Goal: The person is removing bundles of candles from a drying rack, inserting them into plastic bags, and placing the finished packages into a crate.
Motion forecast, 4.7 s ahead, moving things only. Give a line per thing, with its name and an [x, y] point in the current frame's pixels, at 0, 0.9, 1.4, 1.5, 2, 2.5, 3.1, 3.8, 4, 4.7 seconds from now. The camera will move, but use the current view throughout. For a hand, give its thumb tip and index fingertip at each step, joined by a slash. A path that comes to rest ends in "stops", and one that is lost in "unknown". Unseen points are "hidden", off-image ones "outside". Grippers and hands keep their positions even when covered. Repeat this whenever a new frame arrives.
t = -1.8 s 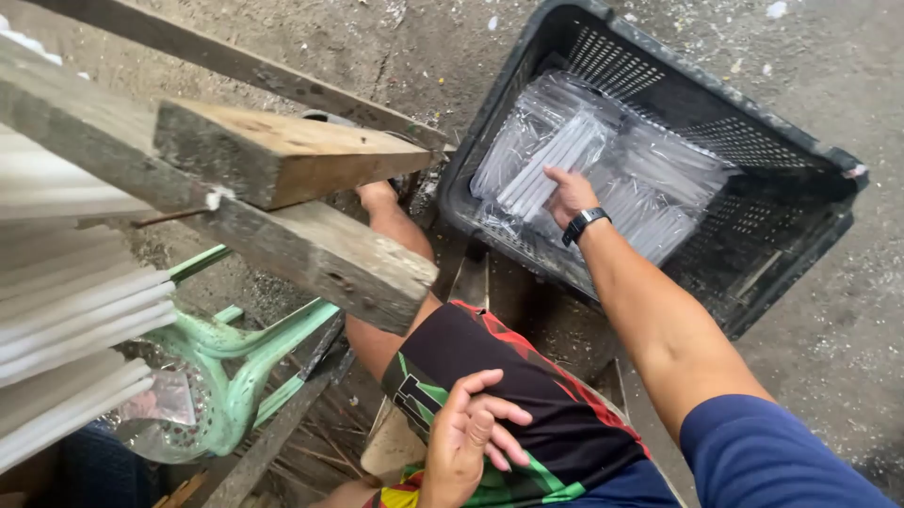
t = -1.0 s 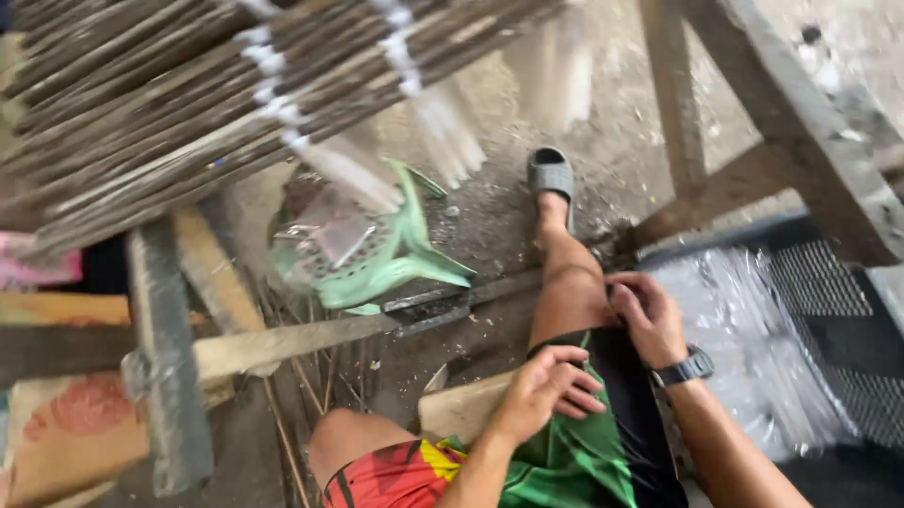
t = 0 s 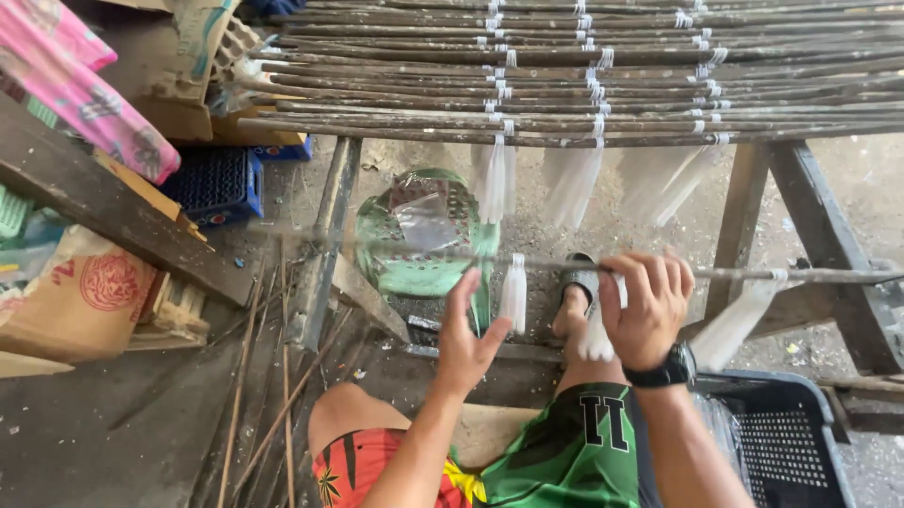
long wooden rod: [579, 265] [579, 246] [568, 261] stops
first bundle of white candles: [514, 296] [265, 271] [449, 405] [462, 397] [446, 362] [438, 362] [472, 375] [473, 387] [500, 415] [457, 400]
first clear plastic bag: hidden hidden hidden hidden [412, 219] [404, 216] [493, 368] [517, 439] [532, 432] [526, 394]
second bundle of white candles: [599, 325] [632, 340] [607, 286] stops
third bundle of white candles: [734, 325] [771, 323] [731, 296] stops
left hand: [511, 316]/[470, 269] [249, 254]/[253, 264] [451, 388]/[453, 394] [461, 383]/[460, 390] [436, 337]/[438, 354] [428, 339]/[429, 360] [482, 388]/[473, 393] [501, 423]/[487, 417] [527, 443]/[513, 433] [491, 416]/[484, 418]
right hand: [597, 274]/[604, 260] [635, 266]/[645, 253] [543, 300]/[541, 296] [463, 325]/[460, 318] [415, 263]/[409, 262] [384, 245]/[388, 248] [484, 403]/[479, 396] [526, 433]/[523, 434] [522, 426]/[522, 439] [538, 406]/[543, 414]

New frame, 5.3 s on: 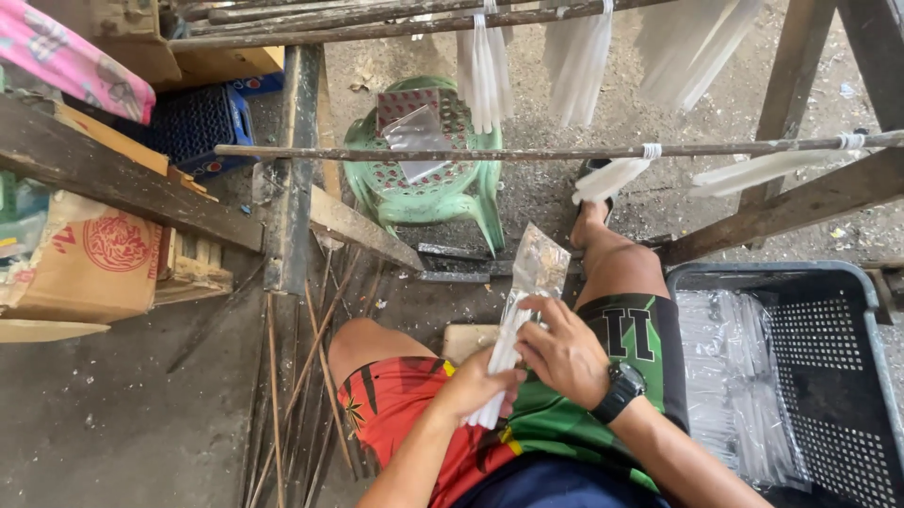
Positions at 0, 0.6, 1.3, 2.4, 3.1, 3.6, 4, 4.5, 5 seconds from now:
long wooden rod: [586, 152] [586, 152] [586, 152] [586, 152] [586, 152] [586, 152] [586, 152] [586, 152] [642, 146]
first bundle of white candles: [504, 360] [524, 337] [650, 356] [876, 482] [795, 455] [722, 478] [762, 451] hidden hidden
first clear plastic bag: [534, 279] [528, 331] [654, 365] [894, 487] [797, 455] [723, 478] [762, 451] hidden hidden
second bundle of white candles: [610, 178] [610, 178] [610, 178] [610, 178] [610, 178] [610, 178] [610, 178] [610, 178] [633, 192]
left hand: [524, 372]/[521, 359] [511, 328]/[519, 321] [601, 365]/[616, 358] [736, 396]/[716, 386] [739, 396]/[713, 389] [742, 390]/[713, 385] [748, 388]/[722, 381] [546, 231]/[544, 225] [675, 208]/[654, 157]
right hand: [518, 340]/[528, 341] [539, 325]/[541, 328] [680, 369]/[647, 340] [869, 468]/[870, 463] [790, 443]/[779, 445] [712, 470]/[707, 464] [797, 444]/[795, 434] [705, 310]/[698, 298] [714, 154]/[716, 112]

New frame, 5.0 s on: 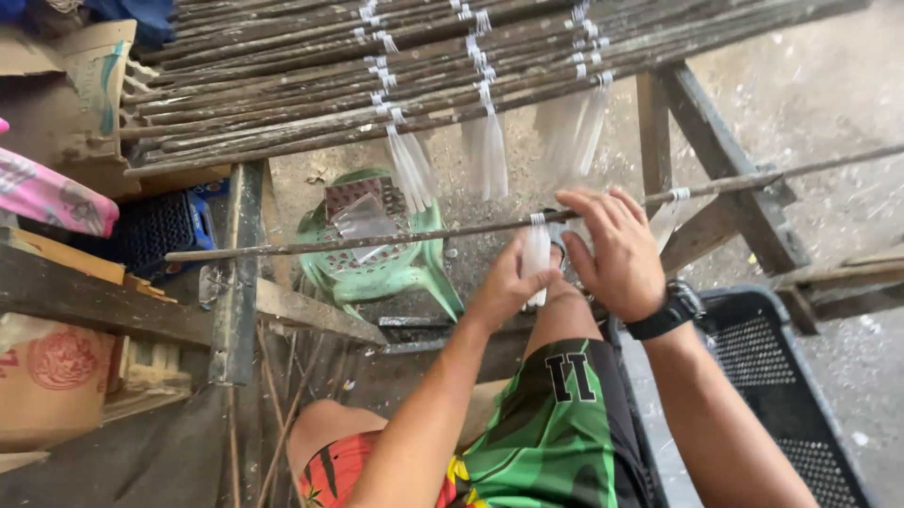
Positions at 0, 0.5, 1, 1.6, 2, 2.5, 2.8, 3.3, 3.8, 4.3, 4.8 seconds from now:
long wooden rod: [544, 219] [543, 225] [526, 187] [518, 223] stops
second bundle of white candles: [535, 261] [519, 329] [218, 309] [404, 403] [440, 409] [435, 382] [426, 375] [427, 367] stops
second clear plastic bag: hidden hidden hidden hidden [372, 231] [372, 231] [372, 231] [372, 231] [372, 231] [345, 229] [341, 212]
third bundle of white candles: [667, 220] [679, 209] [691, 200] [672, 246] stops
left hand: [562, 274]/[540, 232] [534, 326]/[543, 309] [187, 299]/[199, 272] [396, 412]/[407, 385] [413, 394]/[448, 395] [425, 364]/[430, 368] [409, 357]/[412, 363] [406, 350]/[411, 356] stops
right hand: [566, 231]/[559, 199] [563, 236]/[554, 221] [579, 213]/[568, 198] [483, 304]/[465, 298] [413, 350]/[406, 352] [385, 275]/[388, 271] [395, 224]/[393, 227] [423, 234]/[419, 228] [398, 221]/[395, 227] [354, 203]/[355, 206] [332, 183]/[329, 175]

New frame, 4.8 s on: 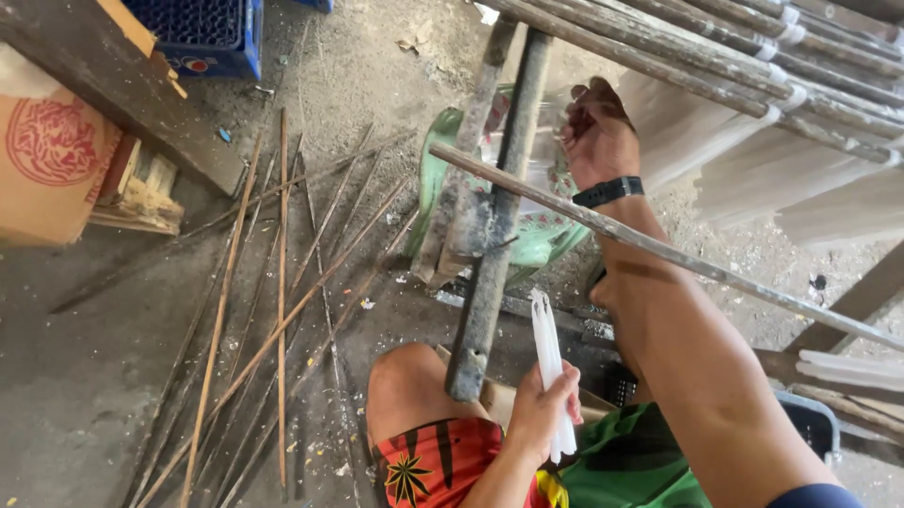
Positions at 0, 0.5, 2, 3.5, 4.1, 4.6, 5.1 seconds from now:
second bundle of white candles: [552, 378] [545, 394] outside outside outside [642, 504] outside
second clear plastic bag: [544, 148] [532, 179] outside outside outside [729, 485] [762, 468]
left hand: [575, 372]/[574, 377] [570, 386]/[567, 391] outside outside outside outside outside
right hand: [583, 114]/[589, 102] [568, 204]/[572, 202] outside outside outside [731, 506]/[737, 501] outside/[767, 502]

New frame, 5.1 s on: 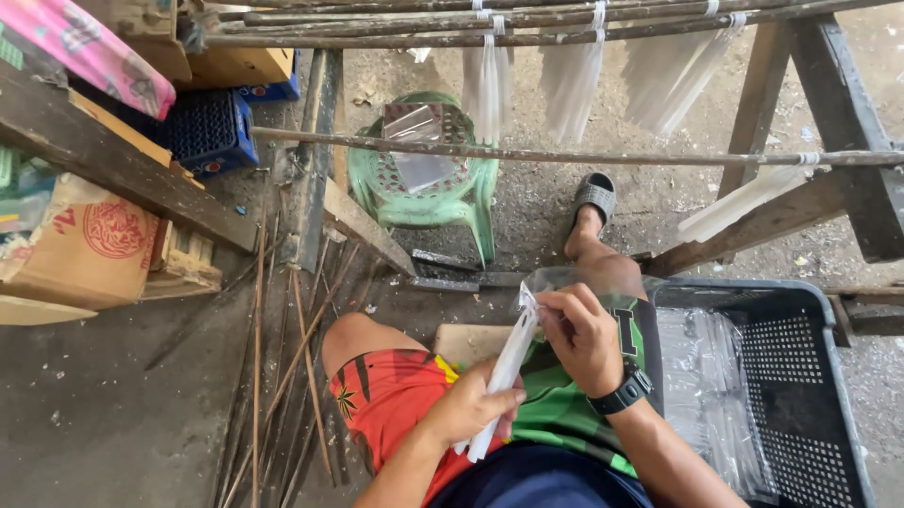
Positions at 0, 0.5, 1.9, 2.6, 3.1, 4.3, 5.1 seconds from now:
second bundle of white candles: [503, 375] [498, 342] [655, 361] [726, 409] [777, 461] hidden hidden
second clear plastic bag: [572, 294] [523, 293] [649, 366] [721, 420] [777, 461] hidden hidden
third bundle of white candles: [742, 205] [742, 205] [742, 205] [742, 205] [742, 205] [742, 205] [667, 252]
left hand: [522, 394]/[517, 390] [518, 340]/[517, 339] [605, 402]/[603, 380] [689, 428]/[684, 402] [694, 421]/[685, 401] [555, 260]/[556, 247] [714, 240]/[705, 246]
right hand: [545, 311]/[537, 301] [511, 328]/[498, 324] [677, 371]/[665, 345] [716, 422]/[719, 409] [793, 486]/[817, 483] [838, 206]/[856, 190] [829, 186]/[835, 145]

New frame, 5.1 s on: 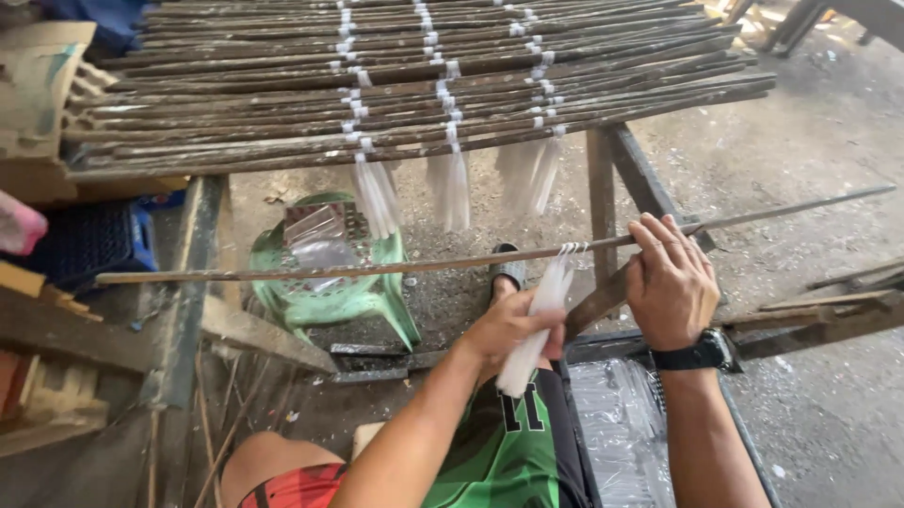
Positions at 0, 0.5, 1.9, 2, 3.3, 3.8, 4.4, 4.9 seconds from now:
third bundle of white candles: [537, 325] [390, 371] hidden hidden [404, 413] [401, 414] [401, 426] [363, 402]
third clear plastic bag: [322, 251] [322, 251] [322, 251] [322, 251] [333, 251] [301, 249] [283, 249] [394, 361]
left hand: [563, 313]/[558, 319] [396, 369]/[415, 359] unknown
right hand: [636, 256]/[630, 225] [574, 273]/[582, 235] outside outside [340, 246]/[347, 253] [308, 228]/[310, 236] [304, 214]/[303, 224] [415, 351]/[420, 338]

